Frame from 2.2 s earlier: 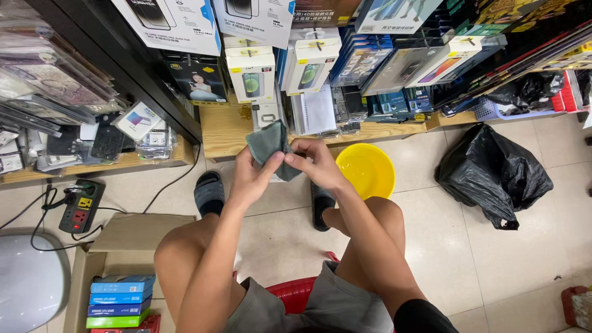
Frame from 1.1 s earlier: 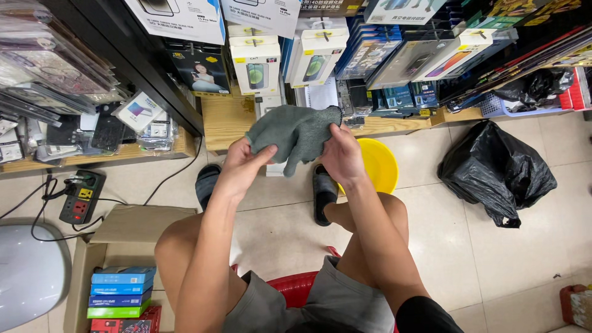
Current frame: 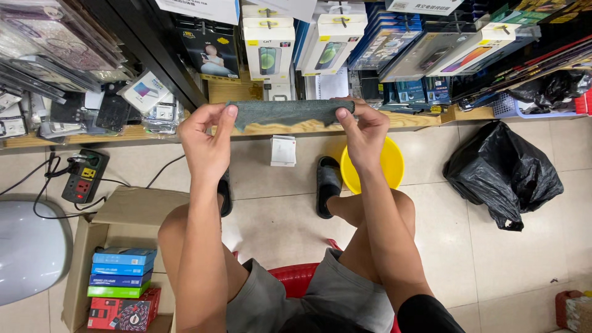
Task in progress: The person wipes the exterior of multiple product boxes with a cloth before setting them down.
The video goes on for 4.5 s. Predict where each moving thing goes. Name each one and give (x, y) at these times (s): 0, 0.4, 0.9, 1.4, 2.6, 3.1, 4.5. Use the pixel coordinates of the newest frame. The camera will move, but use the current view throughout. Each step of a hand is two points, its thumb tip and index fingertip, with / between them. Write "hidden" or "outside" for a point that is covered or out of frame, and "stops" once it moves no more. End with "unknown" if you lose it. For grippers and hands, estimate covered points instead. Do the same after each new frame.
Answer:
grey-green cleaning cloth: (289, 113) (293, 118) (297, 121) (297, 120) (304, 138) (317, 122) (371, 111)
white charger box with red logo: (283, 152) (283, 152) (283, 152) (283, 152) hidden hidden (300, 147)
left hand: (235, 107)/(237, 108) (232, 106)/(237, 125) (249, 112)/(243, 96) (284, 134)/(273, 104) (281, 133)/(271, 113) (327, 151)/(332, 122) (308, 165)/(280, 154)
right hand: (338, 111)/(335, 110) (347, 106)/(344, 109) (351, 104)/(354, 92) (310, 122)/(319, 101) (321, 116)/(325, 125) (347, 121)/(317, 113) (392, 97)/(374, 91)

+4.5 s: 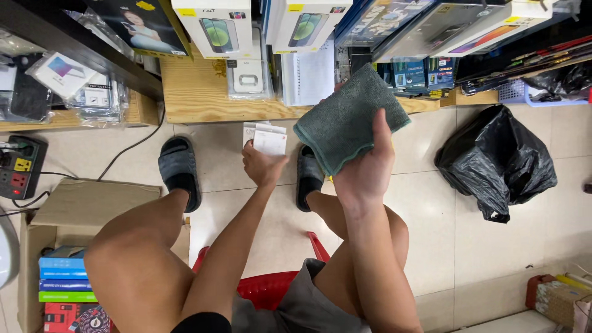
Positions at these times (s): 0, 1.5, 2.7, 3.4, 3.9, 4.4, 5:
grey-green cleaning cloth: (352, 118) (333, 121) (305, 108) (289, 152) (281, 146) (290, 139) (265, 169)
white charger box with red logo: (269, 143) (228, 143) (270, 192) (221, 133) (242, 154) (219, 138) (221, 150)
left hand: (283, 158)/(251, 144) (187, 103)/(228, 85) (258, 150)/(290, 155) (193, 108)/(213, 97) (226, 122)/(228, 118) (188, 113)/(203, 112) (247, 136)/(201, 99)
right hand: (381, 102)/(358, 89) (341, 125)/(344, 119) (304, 96)/(313, 67) (299, 160)/(303, 115) (275, 168)/(284, 109) (327, 124)/(283, 92) (232, 180)/(256, 132)

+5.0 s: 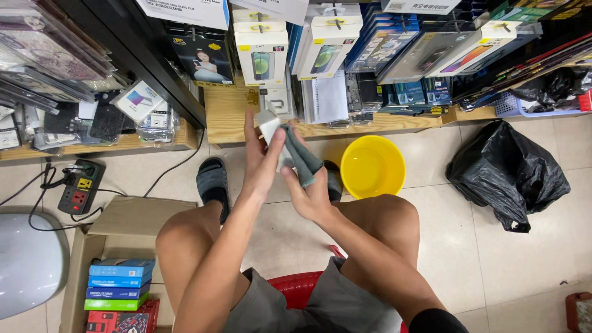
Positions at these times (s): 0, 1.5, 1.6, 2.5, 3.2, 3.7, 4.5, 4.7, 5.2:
grey-green cleaning cloth: (302, 155) (333, 129) (324, 138) (320, 134) (315, 135) (274, 152) (322, 135) (320, 142) (295, 152)
white charger box with red logo: (274, 137) (270, 133) (272, 130) (290, 149) (272, 135) (255, 127) (261, 121) (280, 127) (261, 136)
left hand: (289, 131)/(251, 111) (220, 125)/(255, 111) (241, 115)/(261, 113) (286, 130)/(287, 126) (256, 127)/(262, 130) (246, 122)/(246, 133) (251, 119)/(233, 115) (276, 127)/(259, 115) (260, 125)/(235, 106)
right hand: (278, 165)/(295, 128) (361, 123)/(346, 113) (345, 131)/(335, 117) (325, 150)/(310, 111) (323, 130)/(331, 128) (273, 165)/(277, 132) (338, 125)/(342, 130) (291, 126)/(313, 129) (282, 158)/(284, 157)

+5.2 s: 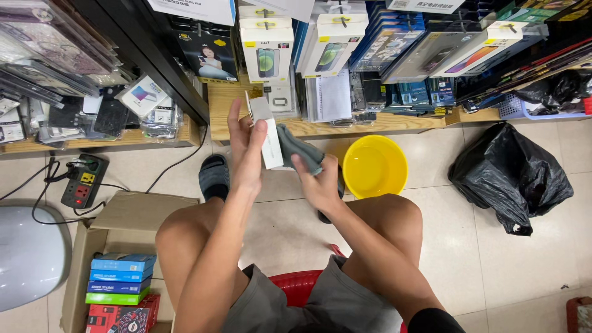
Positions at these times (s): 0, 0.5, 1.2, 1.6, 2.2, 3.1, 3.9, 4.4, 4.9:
grey-green cleaning cloth: (299, 149) (315, 160) (324, 148) (334, 130) (331, 149) (295, 177) (264, 171) (292, 113) (259, 128)
white charger box with red logo: (265, 132) (289, 158) (292, 160) (302, 146) (299, 145) (263, 137) (219, 133) (240, 135) (254, 151)
left hand: (264, 121)/(240, 102) (289, 145)/(304, 117) (285, 158)/(310, 136) (319, 174)/(306, 122) (309, 168)/(310, 125) (228, 115)/(254, 102) (174, 112)/(212, 99) (201, 110)/(239, 106) (232, 111)/(266, 118)
right hand: (286, 155)/(288, 154) (311, 166)/(300, 143) (315, 140)/(314, 133) (344, 109)/(348, 121) (328, 122)/(332, 135) (280, 152)/(280, 144) (252, 142)/(257, 146) (294, 116)/(294, 108) (264, 151)/(252, 123)

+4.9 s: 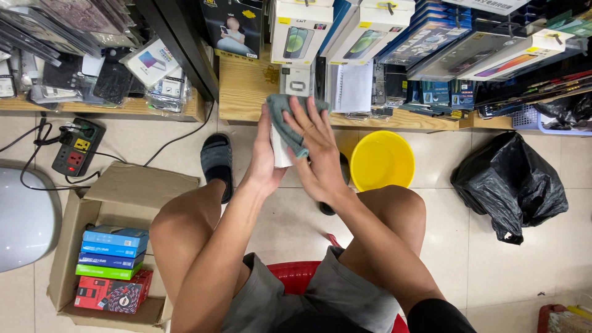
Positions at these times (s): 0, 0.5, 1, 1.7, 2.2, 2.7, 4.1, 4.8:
grey-green cleaning cloth: (290, 120) (349, 113) (304, 170) (264, 147) (254, 142) (294, 157) (323, 152) (362, 124)
white charger box with red logo: (280, 143) (290, 133) (248, 125) (241, 114) (232, 105) stops
white 67W charger box: hidden hidden hidden (278, 138) (278, 138) (281, 133) (355, 115) (372, 128)
left hand: (262, 98)/(295, 109) (254, 100)/(293, 96) (216, 94)/(247, 79) (332, 142)/(327, 135) (324, 142)/(318, 129) (357, 163)/(350, 153) (315, 119)/(286, 100) (294, 111)/(304, 105)
right hand: (291, 145)/(282, 113) (368, 110)/(374, 111) (294, 145)/(288, 138) (254, 122)/(270, 130) (248, 120)/(260, 128) (280, 154)/(303, 146) (301, 152)/(320, 126) (356, 121)/(382, 103)

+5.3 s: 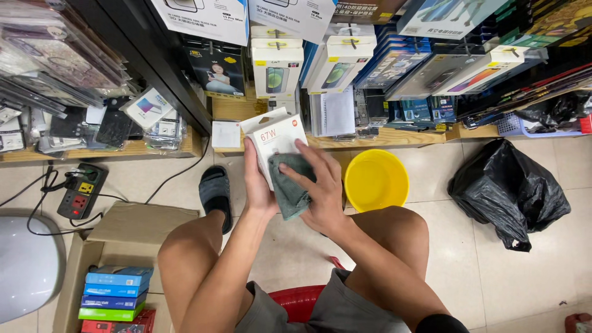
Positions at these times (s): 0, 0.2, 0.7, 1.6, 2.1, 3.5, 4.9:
grey-green cleaning cloth: (291, 184) (291, 183) (285, 181) (344, 131) (321, 164) (316, 165) (320, 136)
white 67W charger box: (278, 145) (265, 147) (258, 144) (306, 172) (279, 150) (290, 149) (324, 190)
left hand: (248, 136)/(285, 127) (244, 135)/(280, 124) (240, 134)/(278, 125) (289, 151)/(307, 150) (245, 132)/(260, 128) (261, 138)/(255, 135) (299, 163)/(311, 153)
right hand: (281, 187)/(282, 171) (296, 190)/(275, 168) (287, 200)/(269, 173) (344, 136)/(347, 131) (328, 168)/(325, 148) (284, 179)/(303, 147) (327, 146)/(319, 114)

